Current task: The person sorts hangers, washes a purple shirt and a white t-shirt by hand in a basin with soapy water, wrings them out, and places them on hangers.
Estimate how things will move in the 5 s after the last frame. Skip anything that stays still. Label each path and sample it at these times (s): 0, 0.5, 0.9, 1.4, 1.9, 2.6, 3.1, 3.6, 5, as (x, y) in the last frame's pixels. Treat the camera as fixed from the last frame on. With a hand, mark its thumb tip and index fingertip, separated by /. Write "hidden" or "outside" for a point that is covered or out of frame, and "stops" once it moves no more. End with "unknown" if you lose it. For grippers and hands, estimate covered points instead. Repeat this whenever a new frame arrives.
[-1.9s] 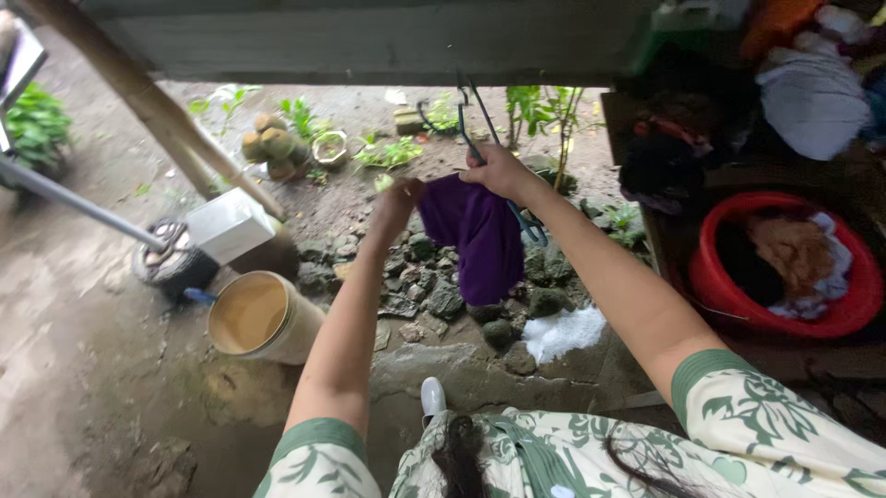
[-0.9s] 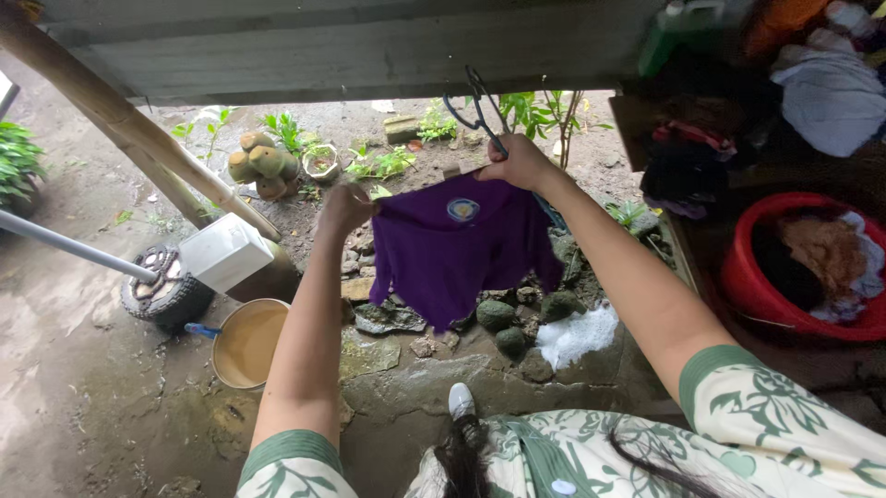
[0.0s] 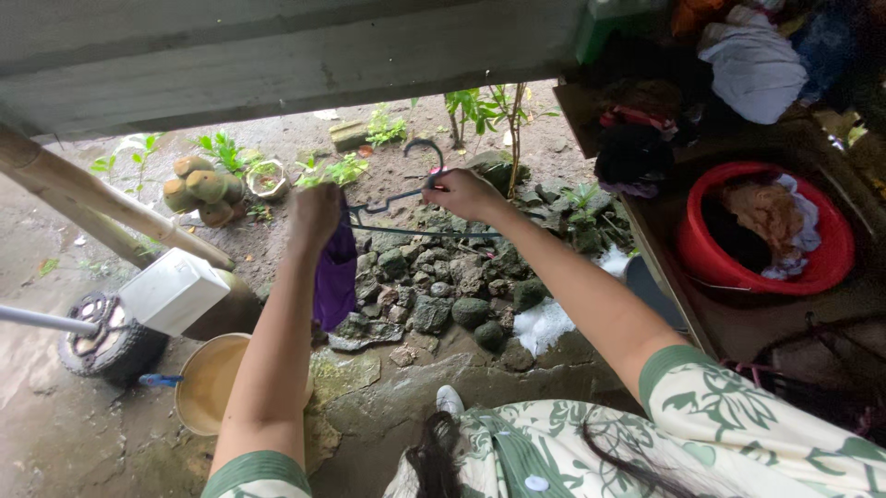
purple t-shirt: (334, 274) (389, 258) (397, 268) (354, 258) (348, 245) (219, 293) (23, 324) outside outside
dark blue plastic hanger: (415, 208) (441, 175) (467, 143) (336, 177) (278, 162) outside outside outside hidden
left hand: (335, 184)/(335, 200) (366, 191)/(349, 207) (372, 174)/(362, 191) (270, 214)/(258, 223) (234, 199)/(217, 212) outside outside outside outside
right hand: (425, 196)/(427, 201) (415, 170)/(417, 153) (418, 239)/(409, 230) (435, 205)/(461, 195) (361, 179)/(337, 155) (47, 170)/(96, 177) outside outside unknown

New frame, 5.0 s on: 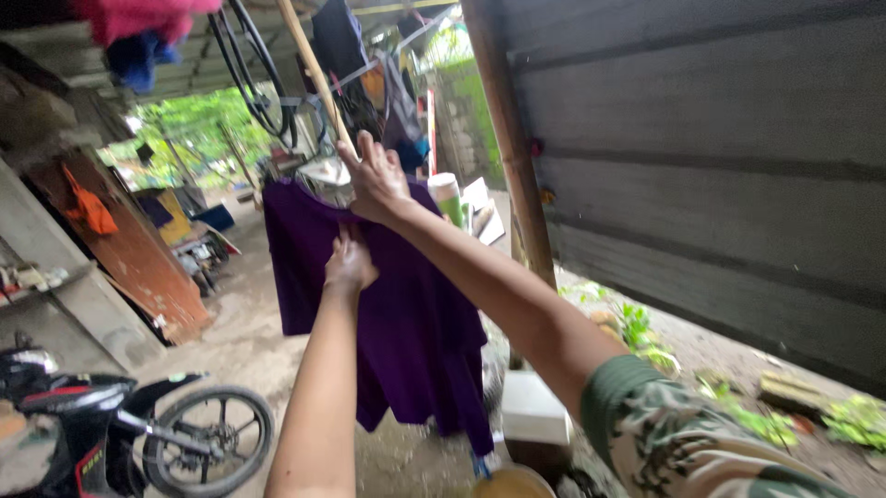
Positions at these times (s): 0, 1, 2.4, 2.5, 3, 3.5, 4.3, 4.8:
purple t-shirt: (395, 311) (464, 312) hidden hidden hidden hidden hidden hidden
left hand: (370, 267)/(350, 221) outside unknown
right hand: (365, 197)/(345, 155) outside unknown

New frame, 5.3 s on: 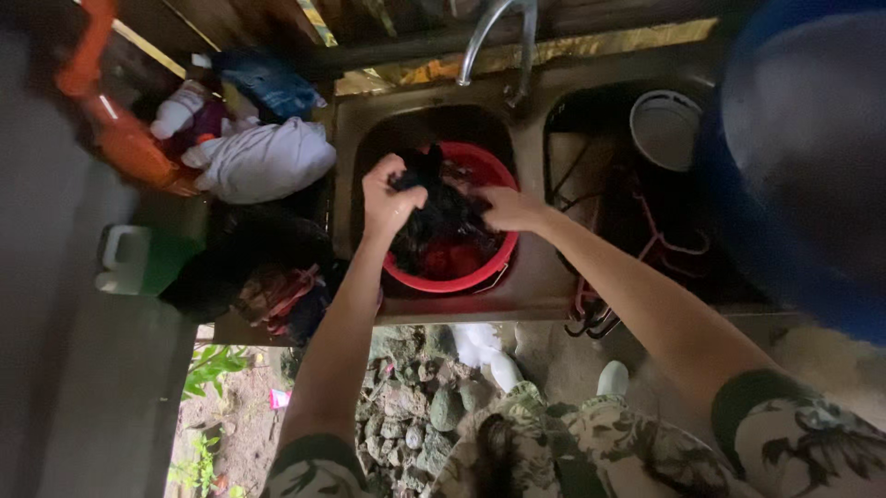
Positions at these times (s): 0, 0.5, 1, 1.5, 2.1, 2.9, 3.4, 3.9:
black garment: (436, 205) (417, 181) (435, 185) (414, 181) (413, 183) (405, 193) stops
white and orange cloth: hidden hidden hidden hidden hidden (469, 215) (468, 181) (486, 214)
left hand: (420, 192)/(399, 184) (448, 191)/(462, 170) (445, 246)/(452, 199) (435, 243)/(450, 206) (433, 241)/(449, 199) (437, 238)/(438, 224) (459, 253)/(447, 248) (461, 263)/(453, 250)
right hand: (487, 217)/(469, 192) (479, 175)/(479, 149) (480, 246)/(476, 248) (442, 268)/(437, 269) (453, 263)/(459, 266) (482, 201)/(472, 204) (469, 231)/(457, 205) (471, 253)/(483, 249)

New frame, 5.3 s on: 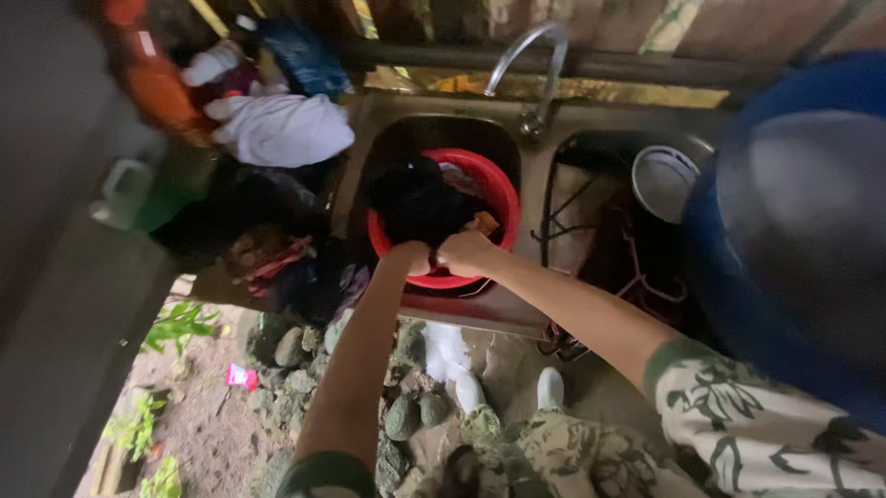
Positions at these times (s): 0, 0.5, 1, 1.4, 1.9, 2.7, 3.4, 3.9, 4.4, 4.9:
white t-shirt with black sleeves: (433, 257) (451, 224) (407, 154) (442, 162) (452, 221) (455, 246) (467, 199) (453, 207) (458, 211) (461, 187)
left hand: (432, 275)/(433, 259) (457, 280)/(419, 217) (396, 190)/(365, 169) (421, 185)/(393, 146) (453, 259)/(413, 221) (442, 253)/(432, 241) (418, 207)/(419, 210) (438, 179)/(436, 179) (475, 208)/(464, 192) (442, 187)/(438, 180)
right hand: (456, 263)/(454, 263) (452, 179)/(454, 184) (469, 84)/(451, 87) (490, 144)/(446, 147) (452, 196)/(458, 161) (447, 225)/(465, 222) (476, 169)/(488, 156) (460, 183)/(459, 183) (464, 184)/(448, 198) (472, 178)/(473, 160)

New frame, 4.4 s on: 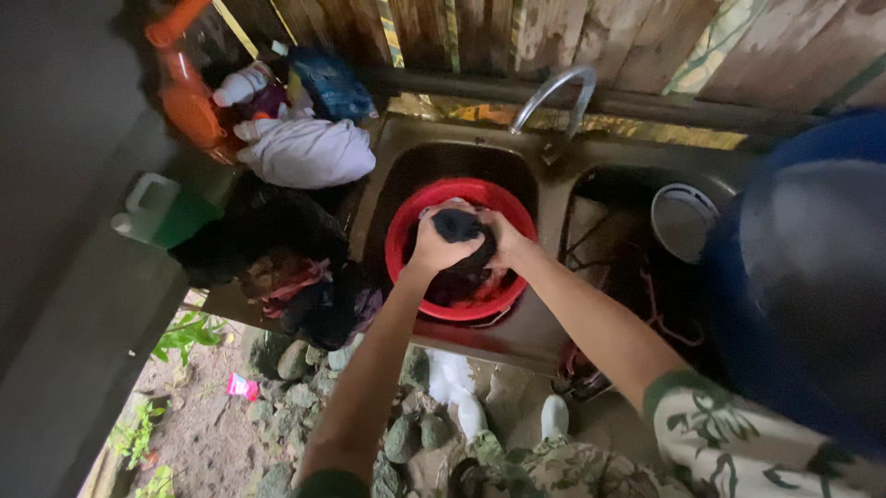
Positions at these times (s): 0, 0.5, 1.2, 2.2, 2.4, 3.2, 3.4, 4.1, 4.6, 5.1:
white t-shirt with black sleeves: (462, 238) (468, 215) (458, 236) (451, 214) (455, 204) (466, 244) (467, 243) (480, 229) (539, 279) (514, 331)
pink plastic hanger: (637, 318) (637, 318) (637, 318) (637, 318) (637, 318) (637, 318) (637, 318) (637, 318) (624, 296) (718, 363)
left hand: (480, 236)/(471, 220) (448, 213)/(444, 205) (464, 226)/(456, 206) (437, 198)/(426, 180) (456, 192)/(439, 166) (493, 263)/(500, 263) (493, 266)/(501, 263) (448, 225)/(465, 214) (508, 274)/(531, 262) (495, 320)/(525, 306)
right hand: (469, 211)/(452, 223) (480, 207)/(482, 190) (465, 219)/(450, 219) (459, 188)/(458, 195) (486, 165)/(472, 179) (436, 204)/(445, 220) (440, 208)/(447, 223) (554, 209)/(536, 206) (589, 305)/(581, 295) (584, 289)/(579, 275)

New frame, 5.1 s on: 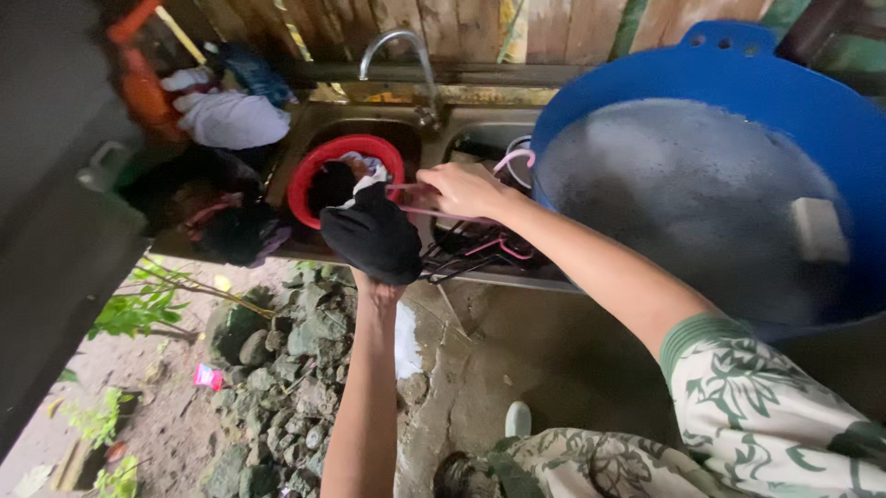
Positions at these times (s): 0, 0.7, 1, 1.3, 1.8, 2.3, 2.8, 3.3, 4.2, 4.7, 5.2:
white t-shirt with black sleeves: (374, 235) (242, 387) (149, 480) outside outside outside (240, 450) (230, 464) (239, 465) (265, 460) (284, 466)
pink plastic hanger: (464, 194) (322, 339) (232, 422) (213, 467) (253, 453) (205, 474) (152, 445) (126, 392) (226, 436) (171, 392) (146, 411)
left hand: (357, 227)/(378, 214) (198, 367)/(223, 341) (118, 471)/(139, 433) outside/(113, 494) outside outside (236, 497)/(207, 482) outside (138, 454)/(147, 444) outside outside
right hand: (426, 200)/(425, 193) (340, 337)/(339, 332) (256, 369)/(252, 412) (256, 440)/(216, 464) (208, 414)/(223, 436) outside (144, 440)/(150, 436) (168, 395)/(164, 382) (201, 411)/(205, 403) (188, 393)/(177, 376) (186, 396)/(175, 380)

